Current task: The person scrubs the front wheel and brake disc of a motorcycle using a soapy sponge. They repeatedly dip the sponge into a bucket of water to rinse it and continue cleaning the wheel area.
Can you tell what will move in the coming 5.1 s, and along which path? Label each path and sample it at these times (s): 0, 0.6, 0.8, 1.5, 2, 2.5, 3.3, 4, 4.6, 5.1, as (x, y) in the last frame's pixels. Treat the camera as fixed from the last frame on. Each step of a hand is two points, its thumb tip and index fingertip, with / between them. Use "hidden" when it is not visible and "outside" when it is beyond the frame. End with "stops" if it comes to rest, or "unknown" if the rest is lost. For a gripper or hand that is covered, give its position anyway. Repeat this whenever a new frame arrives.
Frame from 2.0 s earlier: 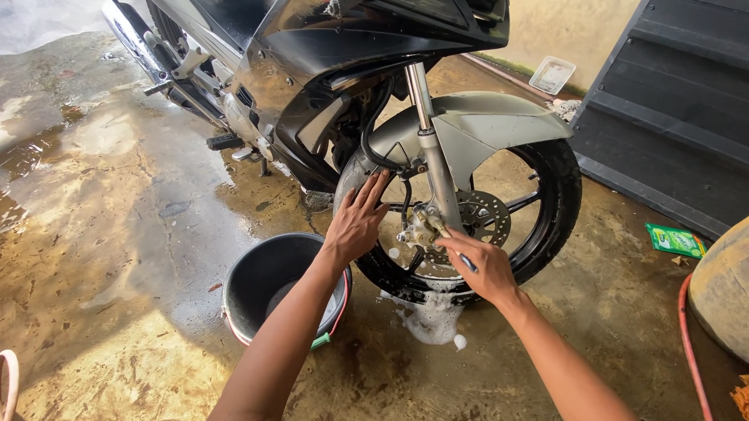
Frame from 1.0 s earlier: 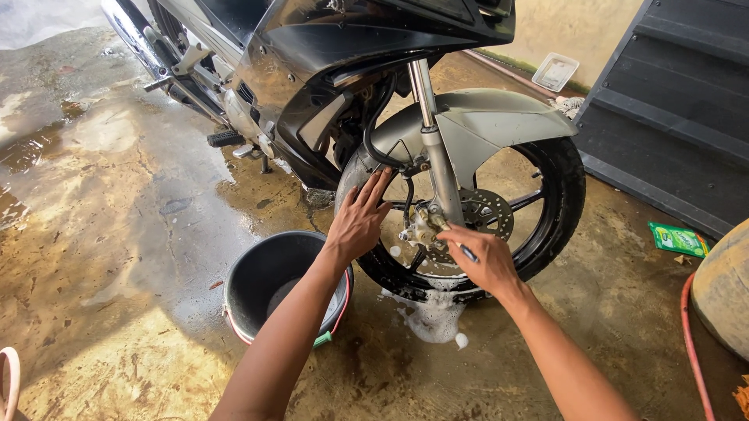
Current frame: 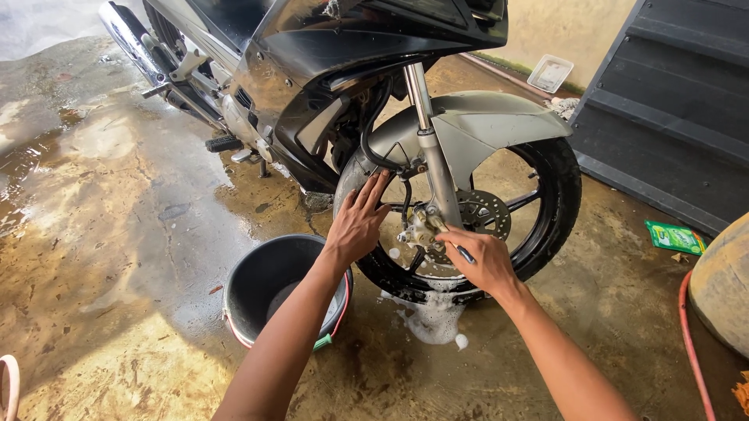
small paintbrush with dark handle and pale bristles: (449, 237) (454, 245) (453, 246) (460, 239) (375, 232) (312, 275) (313, 307) (318, 264) stops
left hand: (369, 225)/(385, 205) (369, 225)/(386, 206) (368, 225)/(384, 206) (367, 221)/(387, 205) (303, 236)/(309, 214) (271, 289)/(262, 257) (270, 289)/(263, 253) (270, 275)/(261, 249) (268, 270)/(261, 251) (269, 279)/(262, 258)
right hand: (451, 243)/(438, 238) (450, 247)/(443, 243) (452, 253)/(442, 245) (460, 249)/(451, 242) (375, 242)/(368, 237) (313, 281)/(310, 283) (312, 316)/(308, 318) (316, 268)/(313, 265) stops

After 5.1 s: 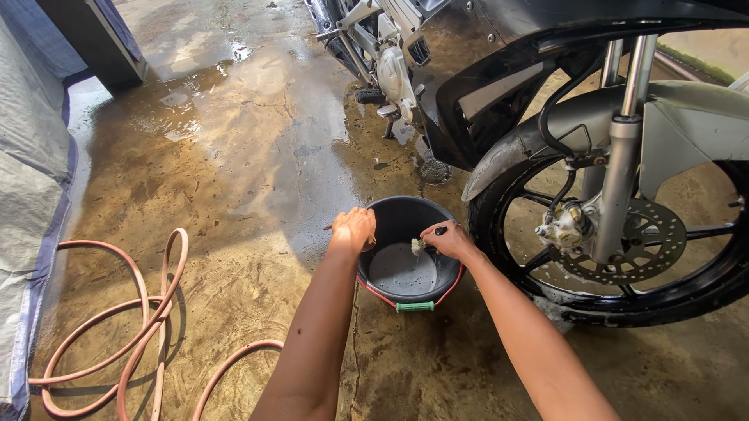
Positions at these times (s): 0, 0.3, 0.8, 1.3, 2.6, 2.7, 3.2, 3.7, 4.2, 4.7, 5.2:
small paintbrush with dark handle and pale bristles: (427, 239) (429, 241) (429, 243) (448, 229) (615, 161) (611, 155) (611, 155) (660, 176) (632, 195) (619, 190) (625, 190)
left hand: (373, 238)/(371, 216) (377, 239)/(375, 211) (386, 225)/(371, 215) (432, 212)/(423, 192) (529, 202)/(563, 178) (527, 201)/(561, 175) (532, 216)/(562, 181) (540, 209)/(579, 175) (530, 214)/(575, 183) (523, 219)/(565, 183) (515, 230)/(550, 202)
right hand: (426, 242)/(421, 237) (427, 243)/(423, 239) (428, 244)/(422, 241) (447, 232)/(444, 228) (609, 163)/(599, 163) (602, 160)/(599, 163) (608, 155)/(605, 153) (653, 180)/(644, 178) (627, 193)/(621, 187) (611, 189)/(604, 185) (622, 189)/(613, 185)

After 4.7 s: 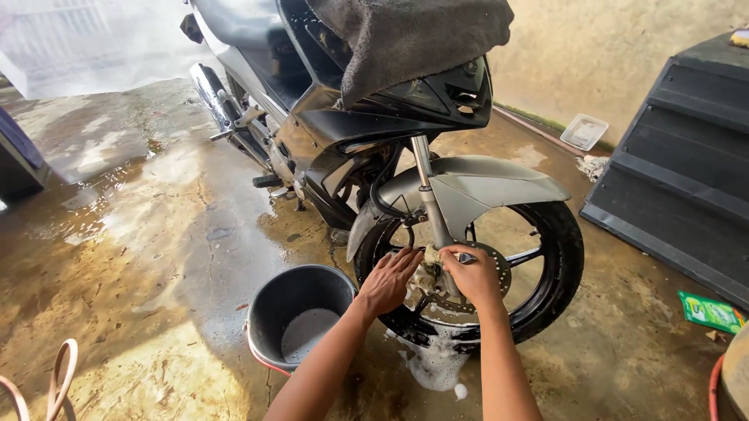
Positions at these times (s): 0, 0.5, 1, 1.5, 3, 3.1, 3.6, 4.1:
small paintbrush with dark handle and pale bristles: (448, 256) (451, 256) (441, 258) (440, 255) (431, 266) (436, 262) stops
left hand: (397, 286)/(421, 252) (394, 296)/(417, 267) (391, 301)/(406, 276) (384, 306)/(401, 276) (372, 313)/(399, 285) (374, 312)/(399, 284) (373, 315)/(399, 283) (375, 318)/(399, 282)
right hand: (441, 257)/(439, 253) (447, 256)/(445, 252) (441, 257)/(441, 252) (437, 256)/(434, 254) (427, 270)/(426, 261) (434, 265)/(433, 259) (432, 270)/(432, 263) (434, 264)/(433, 251)

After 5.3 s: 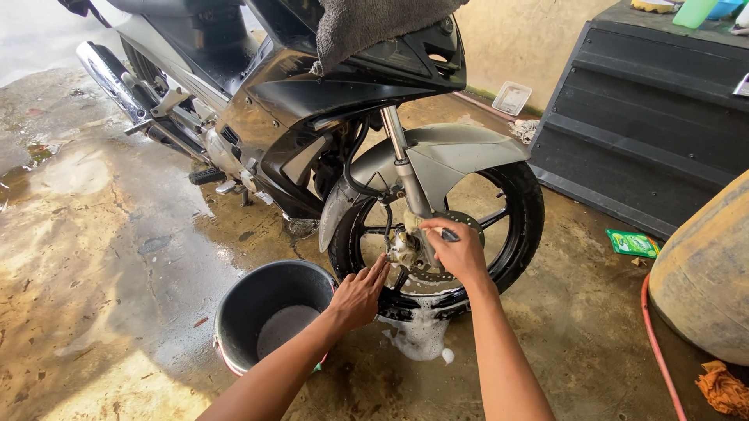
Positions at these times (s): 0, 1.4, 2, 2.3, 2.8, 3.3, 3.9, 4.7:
left hand: (369, 299)/(387, 263) (370, 297)/(387, 275) (370, 300)/(386, 281) (369, 299)/(386, 282) (367, 298)/(393, 270) stops

